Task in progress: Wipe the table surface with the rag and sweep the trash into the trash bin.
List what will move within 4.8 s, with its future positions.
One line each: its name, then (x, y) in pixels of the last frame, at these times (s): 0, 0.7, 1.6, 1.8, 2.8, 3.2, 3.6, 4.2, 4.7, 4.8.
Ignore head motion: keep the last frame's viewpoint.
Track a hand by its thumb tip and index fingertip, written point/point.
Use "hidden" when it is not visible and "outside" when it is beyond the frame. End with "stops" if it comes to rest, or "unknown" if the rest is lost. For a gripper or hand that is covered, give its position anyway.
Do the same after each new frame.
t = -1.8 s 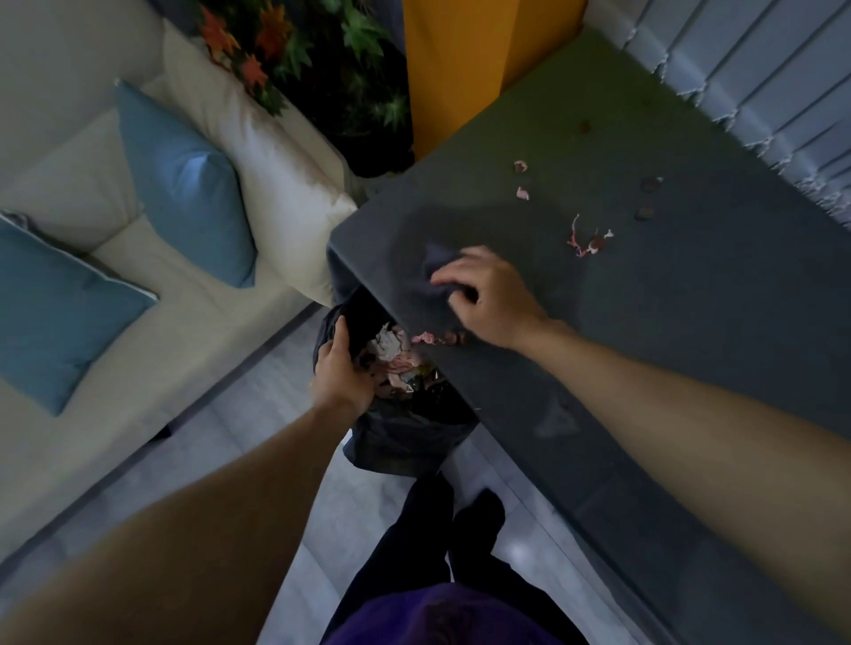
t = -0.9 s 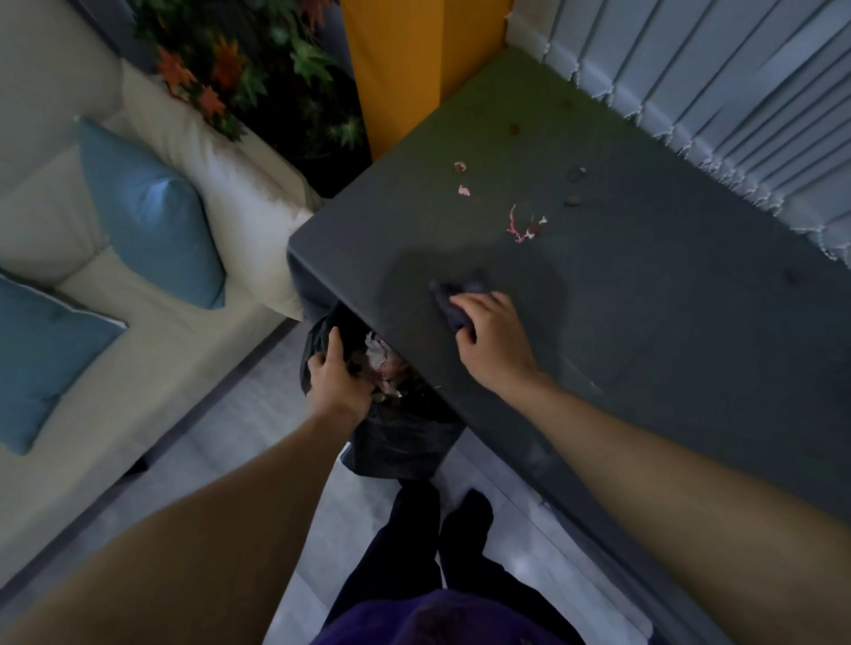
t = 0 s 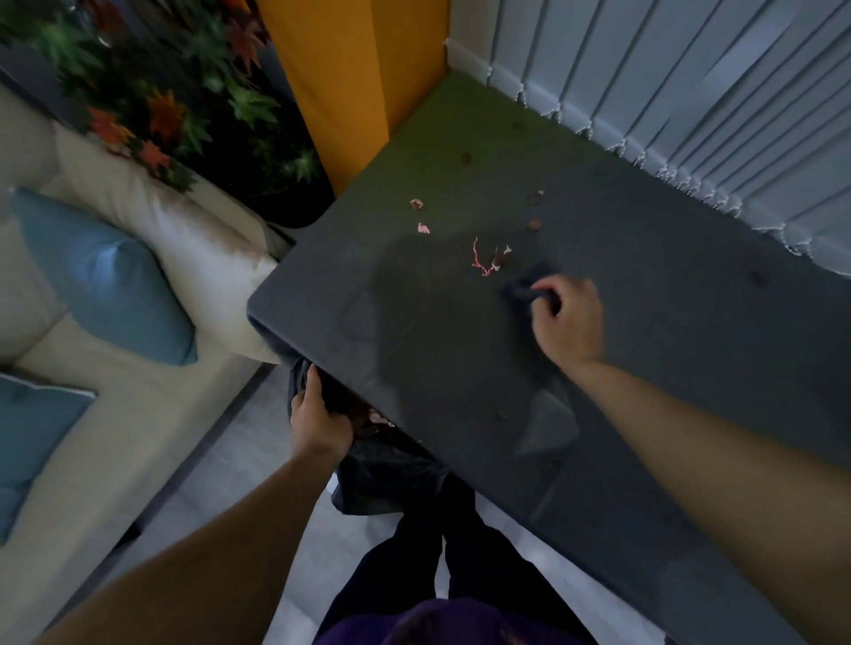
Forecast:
dark blue rag: (531, 294) (555, 179) (421, 199) (424, 215) (441, 305) (441, 276) (401, 313) (448, 342) (431, 316) (409, 307)
pink branching stem scrap: (488, 261) (488, 261) (488, 261) (488, 261) (440, 336) (438, 354) (438, 354) (438, 354) hidden hidden
round pinkish-brown shell scrap: (416, 203) (416, 203) (408, 221) (392, 289) (392, 289) (392, 289) (400, 360) (375, 368) hidden hidden
small pale pink scrap: (423, 229) (423, 229) (420, 231) (411, 284) (411, 284) (411, 284) (411, 284) (411, 284) hidden hidden
small brown round scrap: (535, 198) (535, 198) (535, 198) (535, 198) (408, 310) (371, 346) stops
left hand: (332, 422)/(315, 359) (327, 419)/(324, 354) (327, 414)/(319, 351) (327, 415)/(320, 350) (335, 431)/(311, 368) (327, 433)/(300, 375) (321, 434)/(295, 378) (307, 445)/(292, 381) stops
right hand: (545, 300)/(536, 292) (561, 197)/(556, 182) (438, 219)/(418, 208) (441, 218)/(420, 216) (462, 324)/(442, 310) (454, 291)/(438, 276) (426, 316)/(404, 318) (454, 373)/(440, 343) (433, 350)/(422, 321) (412, 341)/(404, 313)

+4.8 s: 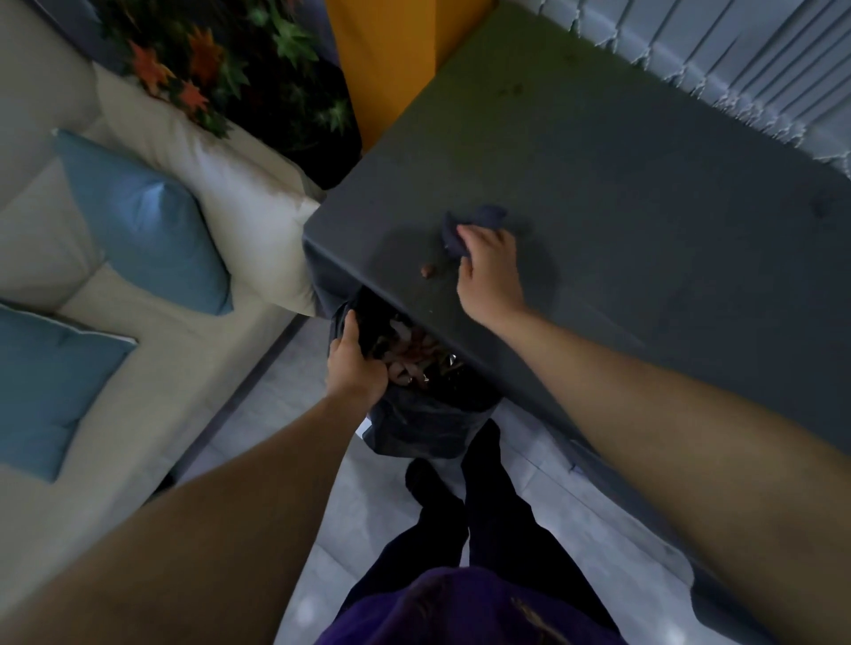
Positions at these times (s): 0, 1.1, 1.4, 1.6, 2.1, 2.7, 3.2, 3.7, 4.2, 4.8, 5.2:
dark blue rag: (468, 230) (528, 295) (502, 318) (555, 270) (623, 185) (474, 303) (523, 258) (606, 264) (658, 264) (688, 267) (688, 267)
trash bin with black liner: (419, 375) (461, 407) (473, 411) (474, 409) (485, 409) (477, 407) (482, 409) (520, 437) (534, 447) (509, 445) (429, 472)
left hand: (365, 366)/(348, 307) (412, 380)/(396, 320) (417, 383)/(400, 321) (423, 380)/(401, 322) (428, 378)/(417, 315) (428, 388)/(408, 324) (435, 390)/(409, 330) (464, 403)/(453, 335) (478, 415)/(473, 341) (446, 429)/(429, 365) (343, 478)/(329, 413)
right hand: (471, 263)/(462, 238) (542, 315)/(522, 294) (512, 343)/(491, 340) (572, 288)/(556, 273) (623, 212)/(620, 184) (500, 320)/(472, 319) (544, 284)/(523, 265) (617, 290)/(601, 266) (674, 285)/(659, 260) (625, 279)/(631, 247) (440, 388)/(432, 379)

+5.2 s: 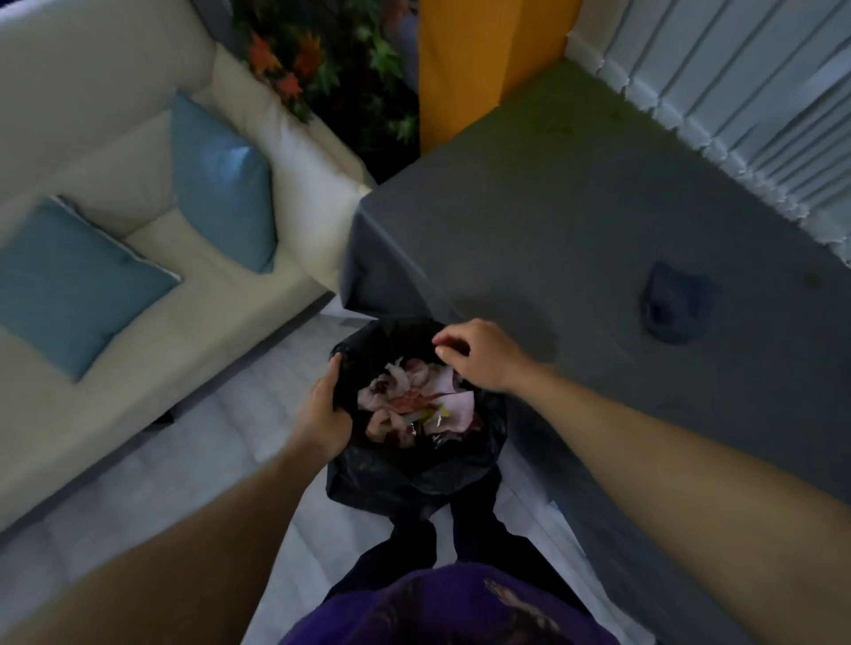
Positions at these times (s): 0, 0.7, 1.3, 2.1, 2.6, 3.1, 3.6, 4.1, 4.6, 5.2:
trash bin with black liner: (415, 416) (300, 385) (260, 335) (296, 365) (301, 374) (302, 371) (302, 371) (302, 371) (302, 371) hidden
left hand: (340, 407)/(341, 351) (214, 409)/(208, 349) (217, 378)/(192, 336) (280, 382)/(257, 375) (288, 385)/(267, 382) (239, 316)/(226, 303) (180, 190)/(155, 162) (244, 61)/(222, 12) (421, 80)/(415, 19) (682, 105)/(679, 43)
right hand: (440, 347)/(435, 342) (369, 328)/(364, 313) (313, 314)/(316, 282) (313, 355)/(328, 331) (317, 363)/(329, 343) (270, 305)/(286, 284) (226, 183)/(247, 156) (319, 70)/(354, 49) (518, 76)/(564, 56) (775, 124)/(806, 100)

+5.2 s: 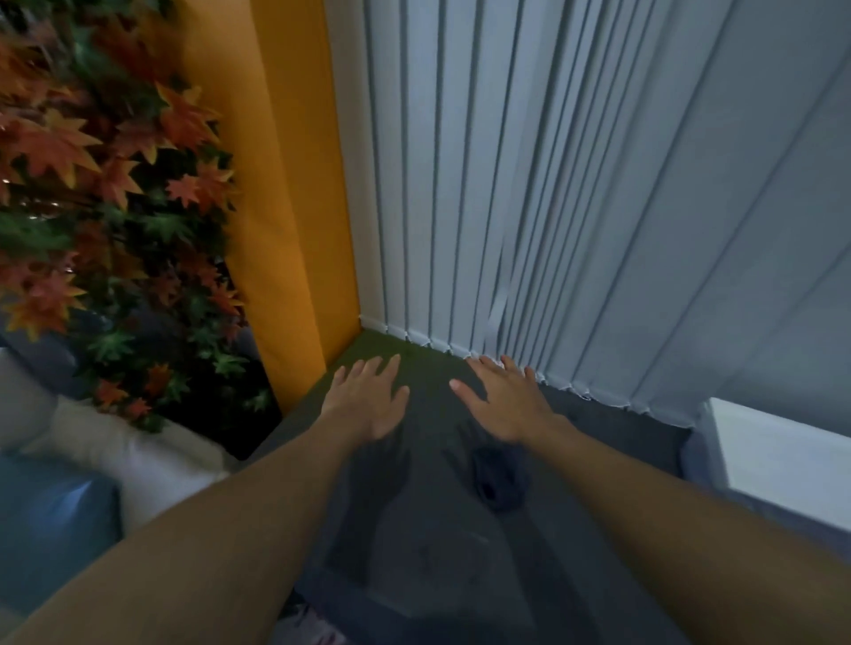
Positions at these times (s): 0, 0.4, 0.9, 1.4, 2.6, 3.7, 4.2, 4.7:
dark blue rag: (499, 475) (499, 475) (497, 469) (454, 425) (402, 356) (376, 371) (377, 384) (391, 377)
left hand: (407, 382)/(396, 349) (453, 374)/(440, 342) (443, 408)/(435, 379) (397, 411)/(390, 389) (360, 396)/(350, 380) (358, 400)/(346, 381) (361, 397)/(345, 378) (353, 401)/(338, 377)
right hand: (454, 380)/(472, 355) (500, 371)/(511, 349) (481, 449)/(494, 437) (450, 428)/(449, 411) (404, 358)/(401, 347) (372, 374)/(370, 364) (380, 389)/(372, 378) (393, 380)/(390, 368)

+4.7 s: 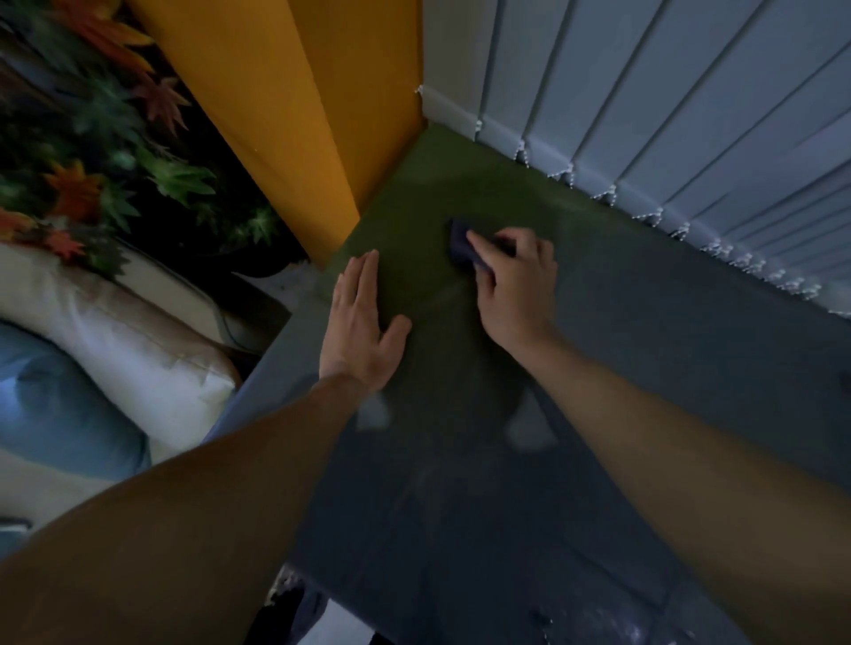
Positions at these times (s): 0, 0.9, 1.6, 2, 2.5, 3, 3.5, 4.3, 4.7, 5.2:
dark blue rag: (475, 247) (313, 308) (311, 388) (325, 438) (417, 349) (492, 281) (496, 200) (546, 201) (531, 234) (480, 322)
left hand: (403, 313)/(372, 252) (238, 434)/(219, 383) (237, 446)/(214, 386) (245, 439)/(235, 385) (319, 376)/(311, 326) (422, 324)/(388, 275) (426, 321)/(392, 273) (421, 322)/(389, 273) (419, 315)/(389, 268) (414, 349)/(396, 301)
right hand: (483, 264)/(477, 234) (318, 334)/(308, 304) (332, 402)/(306, 378) (345, 443)/(321, 429) (440, 368)/(415, 341) (503, 306)/(489, 271) (504, 221)/(495, 189) (546, 237)/(534, 206) (536, 265)/(523, 234) (490, 360)/(465, 326)

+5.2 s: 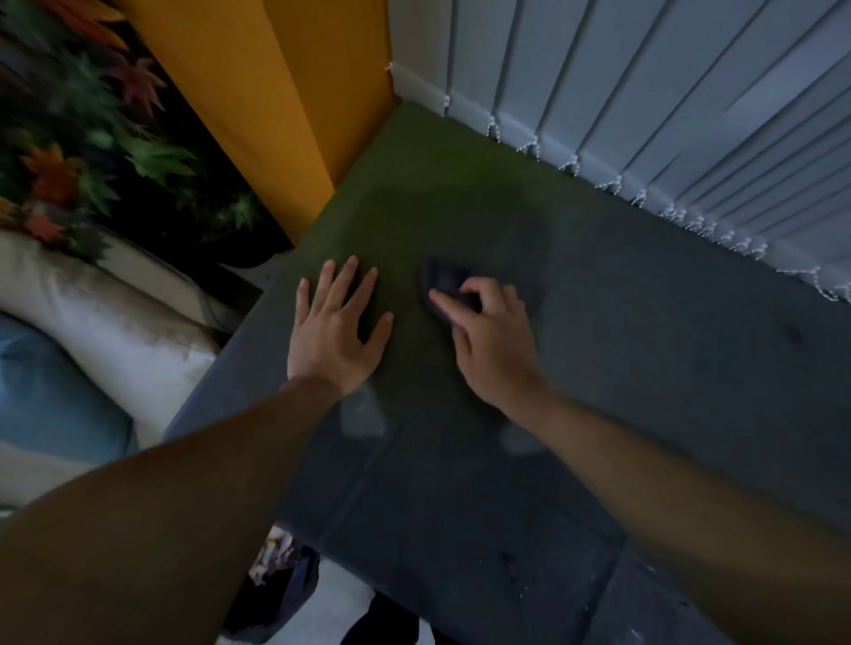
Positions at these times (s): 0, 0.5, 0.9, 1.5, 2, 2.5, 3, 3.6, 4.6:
dark blue rag: (449, 286) (394, 389) (380, 435) (462, 469) (494, 555) (514, 505) (600, 358) (565, 249) (679, 281)
left hand: (388, 313)/(370, 269) (333, 388)/(333, 341) (325, 390)/(328, 344) (375, 412)/(381, 363) (459, 437)/(460, 380) (490, 369)/(494, 320) (501, 342)/(498, 294) (499, 341)/(497, 293) (518, 338)/(494, 292)
right hand: (459, 322)/(436, 291) (416, 413)/(386, 392) (404, 460)/(373, 433) (471, 511)/(452, 469) (506, 593)/(480, 559) (534, 535)/(502, 513) (610, 382)/(591, 350) (573, 277)/(554, 247) (680, 314)/(671, 276)

